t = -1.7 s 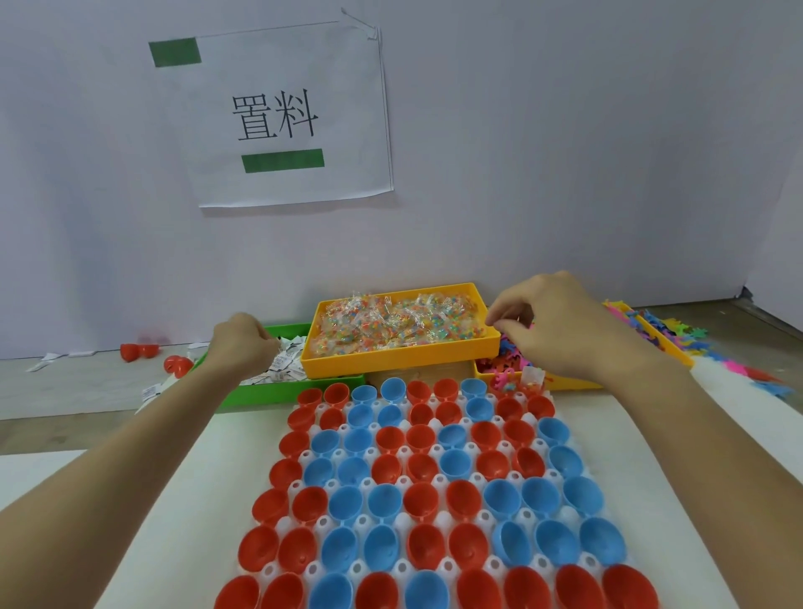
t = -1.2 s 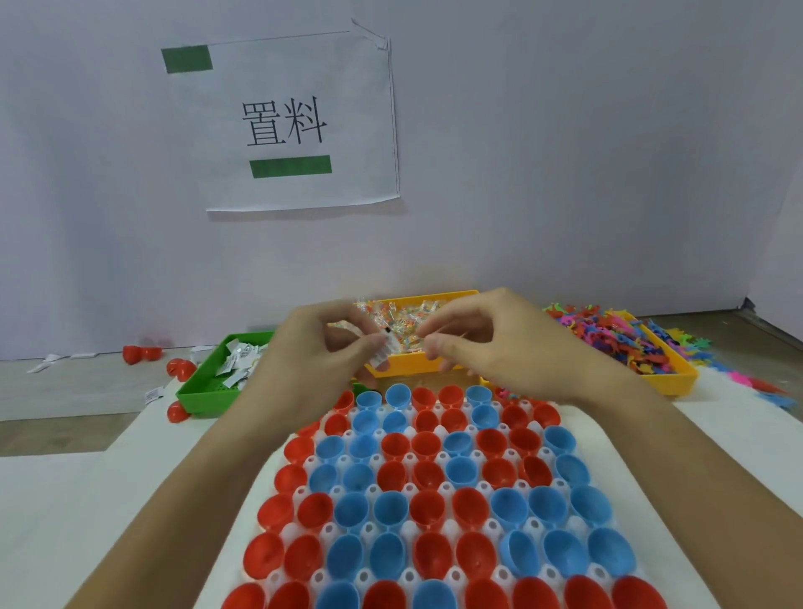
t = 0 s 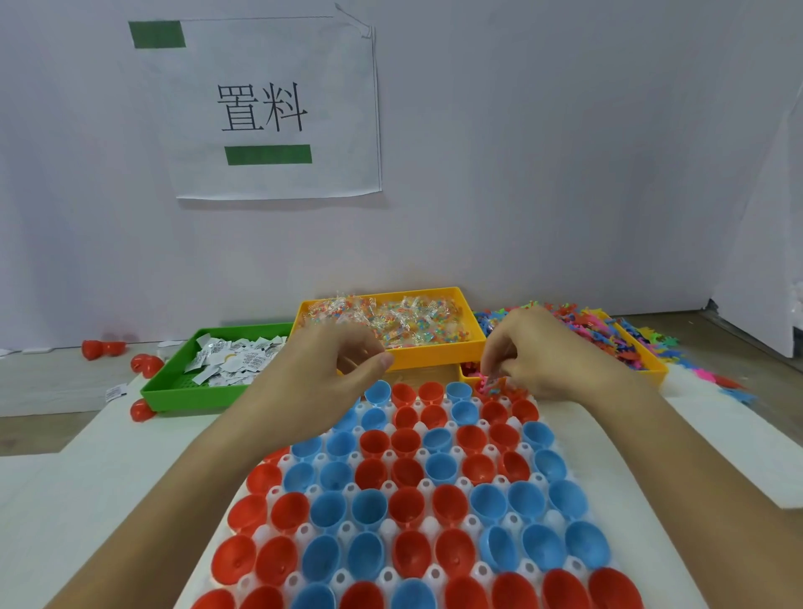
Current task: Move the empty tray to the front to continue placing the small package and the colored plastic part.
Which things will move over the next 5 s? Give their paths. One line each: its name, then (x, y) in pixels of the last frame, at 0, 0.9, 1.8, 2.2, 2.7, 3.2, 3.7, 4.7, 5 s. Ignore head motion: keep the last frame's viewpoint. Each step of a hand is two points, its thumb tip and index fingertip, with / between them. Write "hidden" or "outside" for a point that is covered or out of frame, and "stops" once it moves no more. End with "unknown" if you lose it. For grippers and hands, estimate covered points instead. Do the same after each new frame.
left hand: (392, 352)/(390, 369) (417, 380)/(405, 385) (449, 374)/(411, 403) (449, 368)/(420, 401) (360, 327)/(344, 362) (223, 367)/(243, 366) (245, 373)/(252, 380) (278, 377)/(283, 364) (296, 379)/(306, 345)
right hand: (504, 363)/(480, 374) (501, 367)/(474, 375) (505, 363)/(478, 371) (504, 363)/(477, 371) (501, 364)/(476, 372) (507, 336)/(487, 342) (548, 352)/(547, 334) (523, 338)/(527, 333) (522, 343)/(523, 337)

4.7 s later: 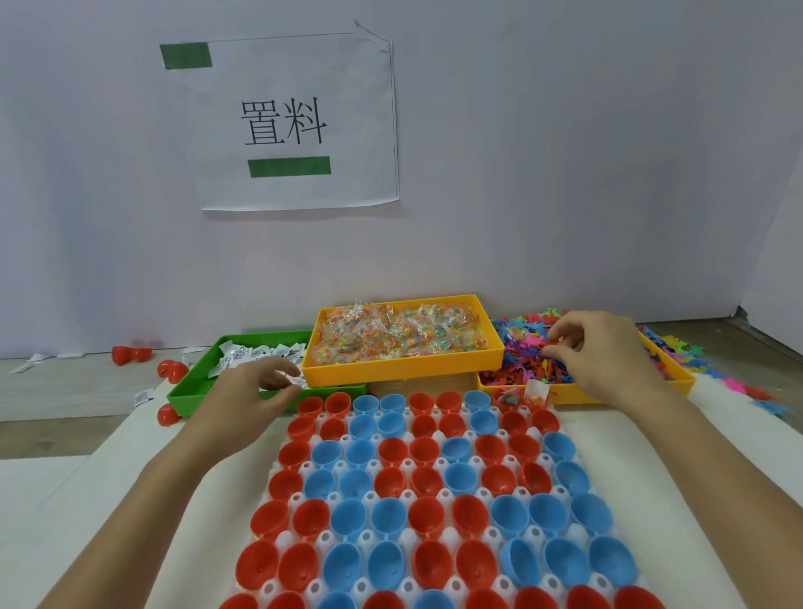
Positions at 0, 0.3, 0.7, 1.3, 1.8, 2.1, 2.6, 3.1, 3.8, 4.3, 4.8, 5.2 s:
yellow tray of clear packets: (403, 339) (403, 339) (403, 338) (403, 315) (405, 333) (409, 340) stops
pink plastic toy part: hidden hidden hidden hidden hidden hidden hidden hidden hidden hidden (561, 331) (496, 361)
left hand: (298, 384)/(302, 372) (315, 387)/(325, 353) (318, 374)/(319, 366) (290, 349)/(305, 344) (293, 356)/(308, 354) (324, 377)/(320, 372) (299, 365)/(287, 345) (277, 362)/(280, 356) (306, 343)/(297, 360) (273, 337)/(273, 346) (265, 339)/(260, 328) (275, 345)/(273, 349)
right hand: (542, 347)/(546, 342) (542, 351)/(542, 346) (524, 355)/(531, 340) (497, 325)/(493, 315) (493, 346)/(491, 334) (503, 356)/(493, 346) (562, 366)/(560, 361) (544, 373)/(555, 362) (582, 341)/(572, 350) (580, 341)/(564, 340) (568, 324)/(553, 318) (493, 349)/(482, 338)

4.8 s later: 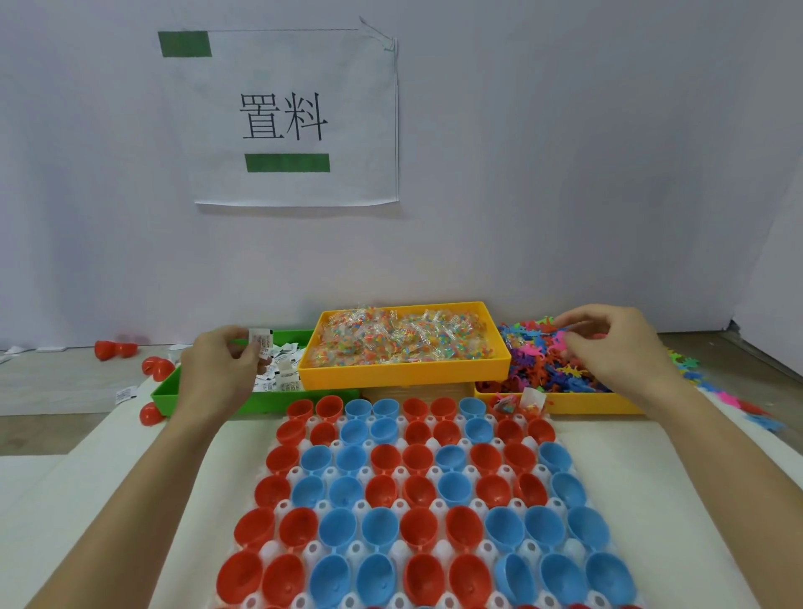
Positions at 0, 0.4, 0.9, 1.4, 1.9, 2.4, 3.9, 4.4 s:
small white paper packet: (260, 340) (272, 348) (276, 349) (275, 344) (433, 325) (468, 370) (473, 392) (473, 393)
pink plastic toy part: (560, 339) (494, 368) (468, 405) stops
left hand: (256, 338)/(251, 327) (266, 344)/(264, 348) (270, 344)/(266, 343) (272, 339)/(270, 347) (431, 335)/(424, 338) (393, 324)/(397, 322) (393, 315)/(385, 289) (392, 314)/(387, 291)
right hand: (566, 333)/(551, 326) (491, 356)/(480, 344) (467, 385)/(443, 378) (464, 360)/(452, 358) (433, 327)/(428, 323) (465, 365)/(471, 364) (483, 372)/(457, 378) (487, 378)/(457, 387)

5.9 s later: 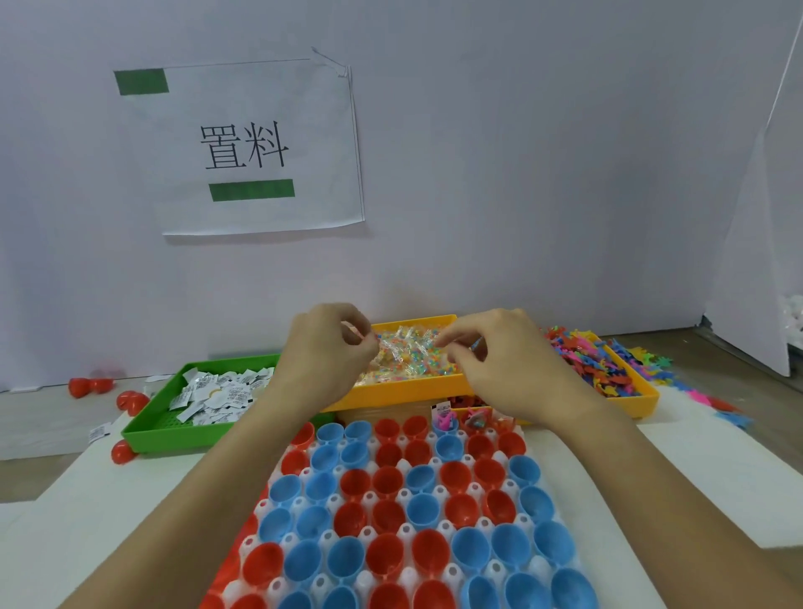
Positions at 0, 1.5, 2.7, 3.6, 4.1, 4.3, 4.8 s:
small clear packet of colored bits: hidden (341, 364) (433, 391) (434, 417) (440, 425) stops
left hand: (371, 332)/(371, 337) (375, 366)/(369, 350) (355, 348)/(351, 351) (345, 346)/(345, 346) (333, 339)/(338, 344) stops
right hand: (448, 342)/(429, 344) (357, 363)/(357, 358) (445, 376)/(440, 386) (435, 412)/(438, 421) (501, 346)/(491, 333) (545, 373)/(549, 351) (543, 375)/(550, 369)

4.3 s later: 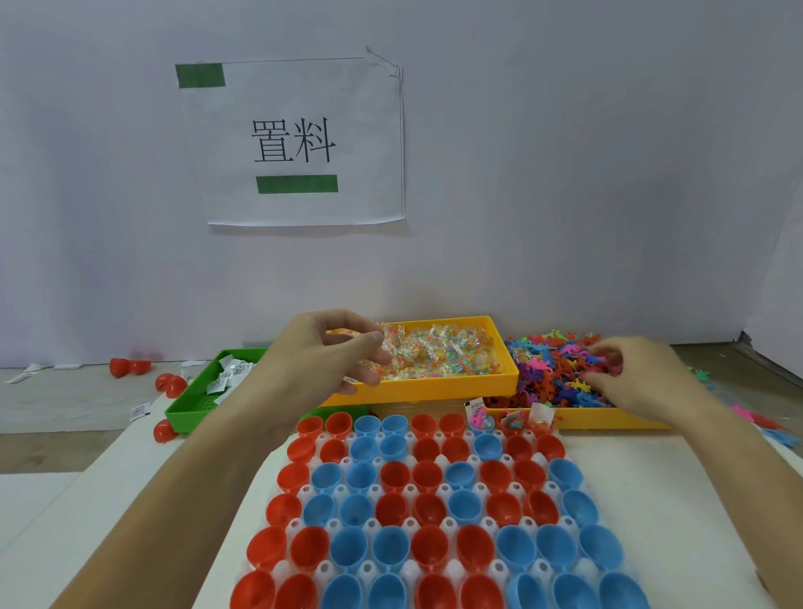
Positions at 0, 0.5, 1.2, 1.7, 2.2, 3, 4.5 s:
red plastic toy part: hidden hidden (587, 342) (436, 351) (440, 335) (439, 355) (454, 420)
left hand: (380, 329)/(385, 335) (383, 333)/(387, 339) (393, 336)/(398, 342) (435, 352)/(443, 336) (437, 343)/(437, 326) (439, 362)/(443, 351) (405, 360)/(406, 369)
right hand: (582, 378)/(585, 357) (580, 380)/(588, 375) (585, 333)/(580, 346) (447, 343)/(437, 353) (451, 322)/(442, 341) (442, 342)/(438, 362) (448, 397)/(451, 398)

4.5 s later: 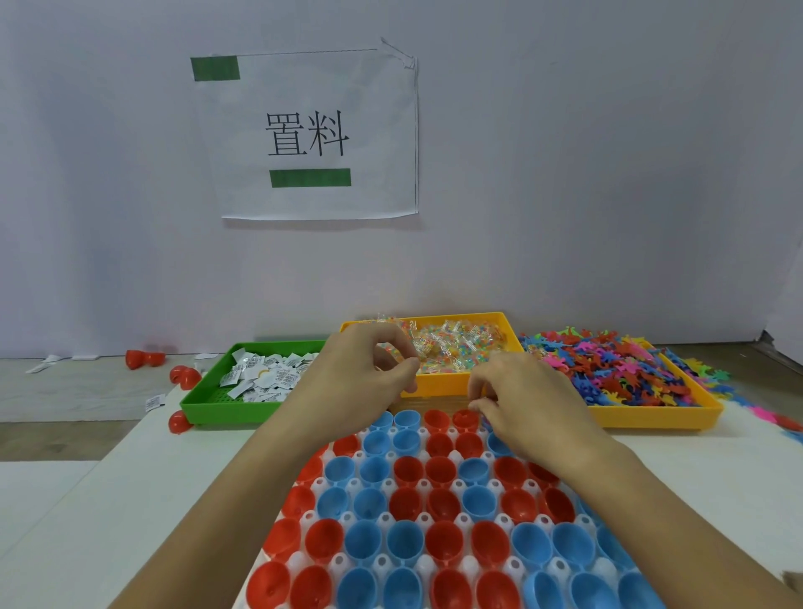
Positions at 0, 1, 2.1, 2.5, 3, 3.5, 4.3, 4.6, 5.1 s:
small clear packet of colored bits: hidden (477, 351) (431, 343) (425, 345) (425, 341) (433, 342) (458, 387) (463, 401) (461, 420)
left hand: (420, 355)/(421, 364) (379, 382)/(387, 363) (428, 344)/(427, 333) (429, 356)/(431, 345) (422, 347)/(427, 346) (432, 342)/(433, 337) (375, 319)/(382, 334) (290, 338)/(297, 338) (284, 382)/(298, 392)
right hand: (462, 392)/(465, 393) (477, 344)/(472, 354) (443, 341)/(434, 335) (432, 344)/(425, 336) (434, 332)/(423, 339) (436, 338)/(429, 328) (450, 376)/(452, 381) (455, 392)/(456, 395) (454, 402)/(450, 411)

